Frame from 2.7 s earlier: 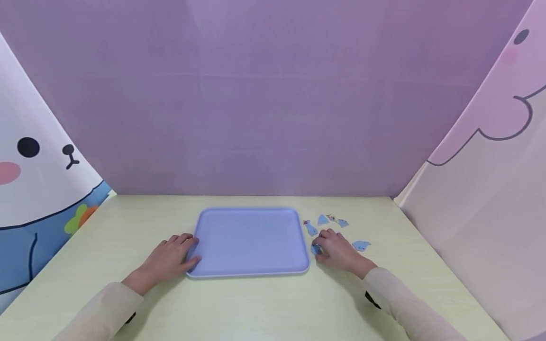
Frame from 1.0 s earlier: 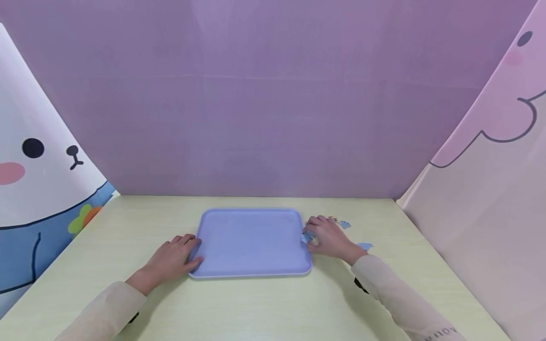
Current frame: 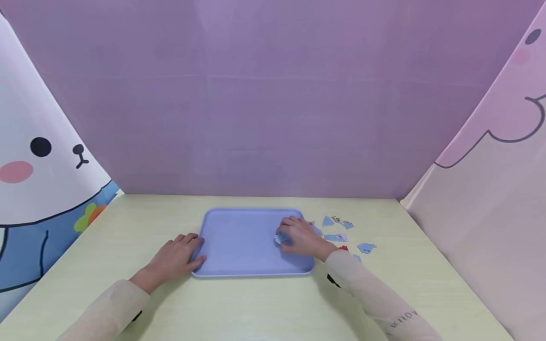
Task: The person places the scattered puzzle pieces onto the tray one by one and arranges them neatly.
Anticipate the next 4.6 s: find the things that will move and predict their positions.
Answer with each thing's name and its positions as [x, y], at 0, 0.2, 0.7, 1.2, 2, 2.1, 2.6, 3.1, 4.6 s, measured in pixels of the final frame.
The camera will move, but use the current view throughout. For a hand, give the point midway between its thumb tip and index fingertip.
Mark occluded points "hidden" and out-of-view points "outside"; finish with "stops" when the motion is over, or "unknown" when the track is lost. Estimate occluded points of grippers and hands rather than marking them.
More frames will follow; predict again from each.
small blue puzzle piece: [281, 238] [275, 237] [262, 232] [249, 225] [232, 221] [230, 221] [227, 220] stops
right hand: [277, 241] [271, 239] [259, 234] [245, 227] [228, 224] [227, 224] [224, 222] stops

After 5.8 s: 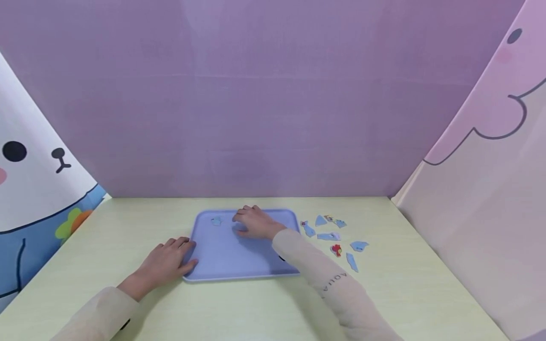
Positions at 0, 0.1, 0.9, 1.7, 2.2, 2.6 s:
right hand: [233, 228] [235, 228] [257, 233] [282, 232] [300, 227] unknown

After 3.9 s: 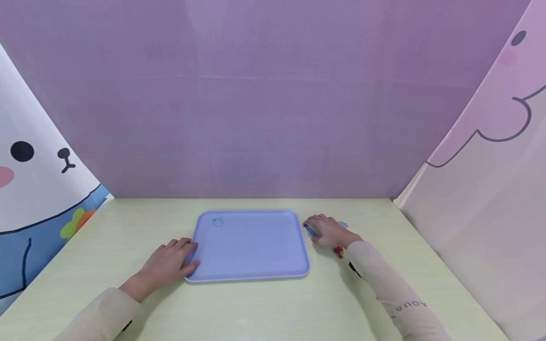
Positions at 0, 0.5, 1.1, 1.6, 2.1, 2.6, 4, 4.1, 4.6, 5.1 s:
blue puzzle piece with red tip: [311, 230] [311, 230] [310, 229] [309, 226] [304, 222] [291, 224] [251, 229] [249, 228] [244, 225] [242, 224]
right hand: [307, 231] [306, 231] [305, 232] [304, 227] [299, 223] [286, 225] [245, 231] [243, 231] [237, 228] [236, 226]

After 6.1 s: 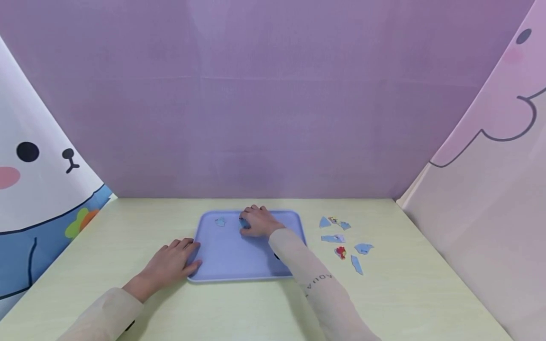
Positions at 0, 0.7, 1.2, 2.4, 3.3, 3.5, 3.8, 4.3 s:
right hand: [238, 226] [240, 227] [250, 230] [286, 236] [317, 238] [323, 240] [330, 241] [336, 239]

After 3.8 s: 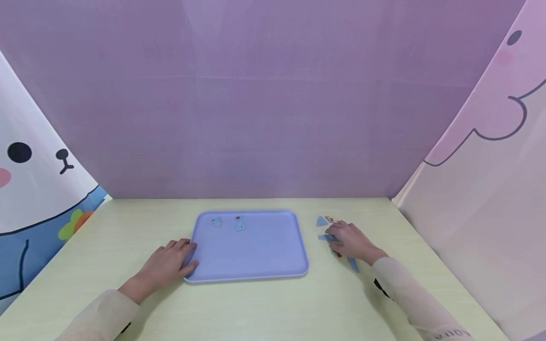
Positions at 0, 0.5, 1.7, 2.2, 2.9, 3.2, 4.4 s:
long blue and lilac puzzle piece: [328, 238] [328, 238] [329, 238] [328, 237] [327, 236] [326, 233] [300, 227]
right hand: [327, 240] [332, 238] [332, 240] [332, 240] [331, 240] [329, 238] [304, 230]

